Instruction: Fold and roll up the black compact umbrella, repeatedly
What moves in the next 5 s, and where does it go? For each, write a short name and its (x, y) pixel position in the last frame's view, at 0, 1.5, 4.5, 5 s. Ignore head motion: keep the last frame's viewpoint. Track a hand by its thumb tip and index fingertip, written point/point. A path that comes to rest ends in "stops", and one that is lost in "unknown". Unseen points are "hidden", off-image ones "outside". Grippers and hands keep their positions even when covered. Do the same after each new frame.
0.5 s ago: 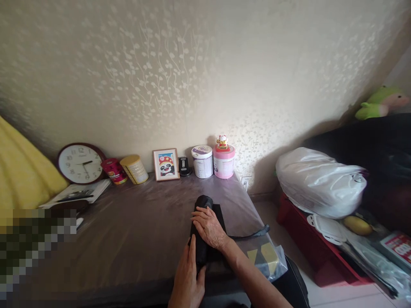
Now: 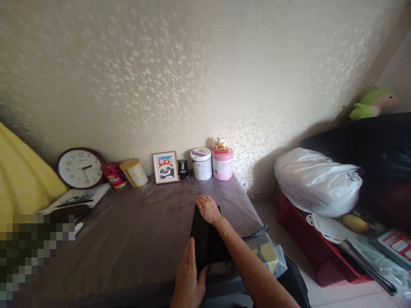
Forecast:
left hand: (199, 265)/(193, 239) (199, 261)/(191, 237) (213, 284)/(212, 266) (212, 279)/(203, 248)
right hand: (199, 202)/(195, 202) (203, 223)/(202, 213) (209, 217)/(211, 207) (206, 216)/(209, 208)

